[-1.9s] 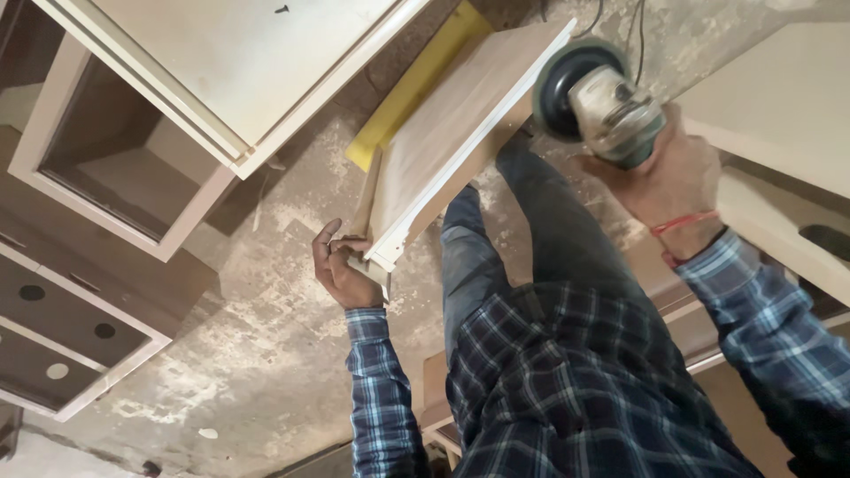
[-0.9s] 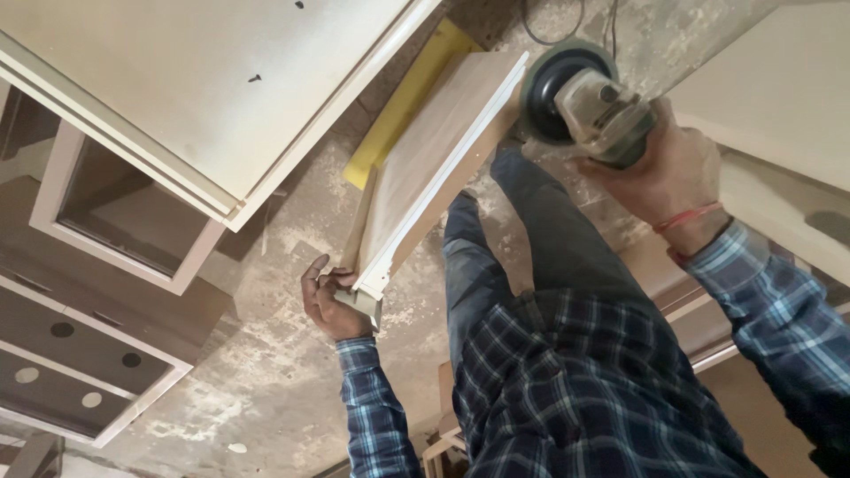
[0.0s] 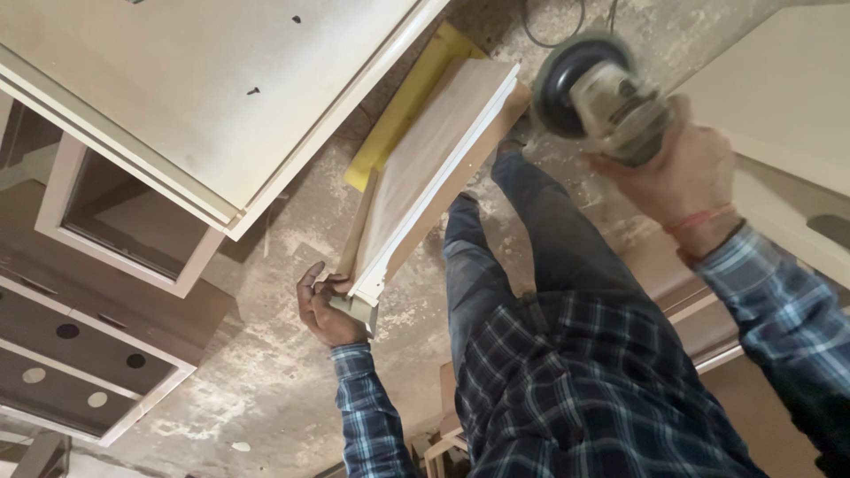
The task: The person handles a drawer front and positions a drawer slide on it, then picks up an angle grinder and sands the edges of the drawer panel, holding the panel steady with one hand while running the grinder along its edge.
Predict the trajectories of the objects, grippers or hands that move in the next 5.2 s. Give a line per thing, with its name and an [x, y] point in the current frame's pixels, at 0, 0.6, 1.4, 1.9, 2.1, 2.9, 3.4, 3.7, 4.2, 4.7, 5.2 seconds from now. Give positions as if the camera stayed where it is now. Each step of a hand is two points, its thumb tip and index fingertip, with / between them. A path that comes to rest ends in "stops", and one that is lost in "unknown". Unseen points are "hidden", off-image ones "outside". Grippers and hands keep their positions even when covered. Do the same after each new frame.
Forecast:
angle grinder with sanding disc: [611, 105] [519, 197] [511, 209] [605, 104] [612, 114] [662, 79] [672, 243] [636, 301] [586, 323] [585, 320] [593, 317]
wooden drawer with white slide: [428, 175] [427, 177] [423, 179] [424, 178] [424, 178] [425, 179] [424, 175] [449, 173] [427, 153] [430, 157] [423, 160]
left hand: [326, 291]/[321, 262] [323, 293]/[319, 266] [321, 295]/[317, 268] [321, 293]/[316, 267] [320, 292]/[316, 265] [321, 289]/[318, 263] [325, 267]/[308, 255] [413, 238]/[367, 201] [413, 115]/[349, 106] [414, 120]/[357, 84] [401, 127]/[363, 106]
right hand: [581, 164]/[649, 118] [519, 237]/[564, 189] [510, 248]/[553, 206] [580, 162]/[647, 119] [585, 166]/[650, 118] [623, 140]/[690, 94] [641, 268]/[662, 241] [610, 317]/[617, 299] [580, 338]/[572, 324] [570, 333]/[567, 320] [578, 326]/[577, 314]

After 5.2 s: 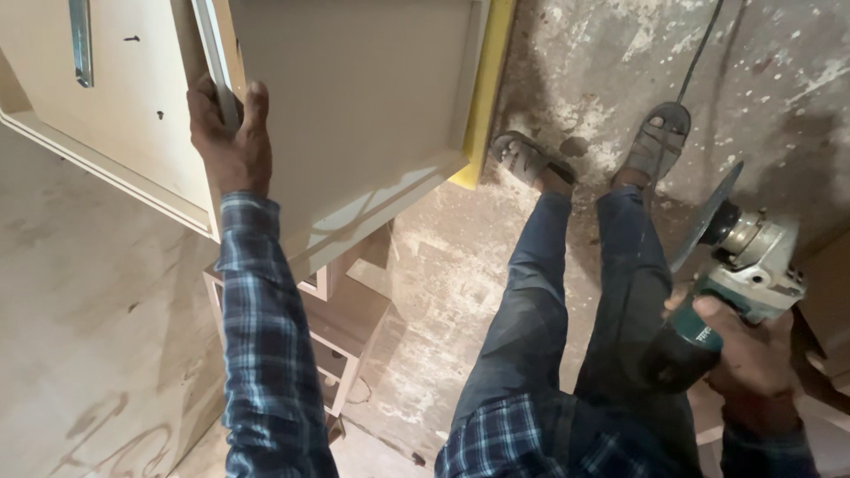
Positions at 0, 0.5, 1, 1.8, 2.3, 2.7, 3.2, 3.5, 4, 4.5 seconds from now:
angle grinder with sanding disc: [733, 279] [786, 261] [827, 219] [544, 93] outside [397, 142] outside outside [376, 211] [395, 138]
wooden drawer with white slide: [339, 113] [355, 107] [327, 113] [328, 132] [347, 129] [357, 128] [363, 129] [363, 128] [336, 116] [332, 124]
left hand: [258, 86]/[224, 82] [283, 63]/[256, 78] [263, 245]/[243, 243] [307, 252]/[304, 250] [327, 273]/[319, 264] [330, 276]/[321, 267] [328, 277]/[320, 267] [328, 276]/[320, 267] [314, 272]/[320, 266] [297, 279]/[321, 266]
right hand: [694, 298]/[699, 278] [736, 289]/[753, 245] [797, 272]/[811, 232] [526, 166]/[568, 104] [435, 67]/outside [408, 198]/[423, 105] [419, 85]/outside [434, 2]/outside [393, 254]/[387, 187] [407, 197]/[410, 93]

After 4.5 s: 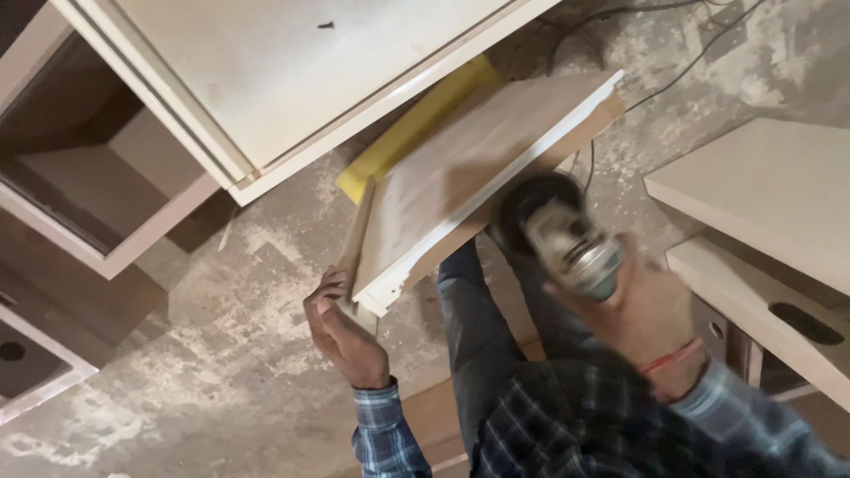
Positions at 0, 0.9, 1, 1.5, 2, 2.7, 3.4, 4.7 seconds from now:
angle grinder with sanding disc: [563, 242] [672, 204] [671, 218] [753, 246] outside outside [778, 194] [497, 256]
wooden drawer with white slide: [475, 175] [464, 172] [459, 170] [442, 160] [441, 150] [422, 147] [424, 139] [448, 173]
left hand: [322, 299]/[343, 289] [315, 294]/[327, 280] [330, 281]/[323, 268] [432, 164]/[401, 165] [552, 47]/[505, 69] [497, 65]/[462, 73] [276, 209]/[258, 218] [319, 260]/[335, 273]
right hand: [551, 289]/[615, 232] [646, 252]/[673, 209] [645, 267]/[672, 222] [712, 289]/[744, 255] outside outside [760, 251]/[759, 206] [492, 302]/[546, 261]

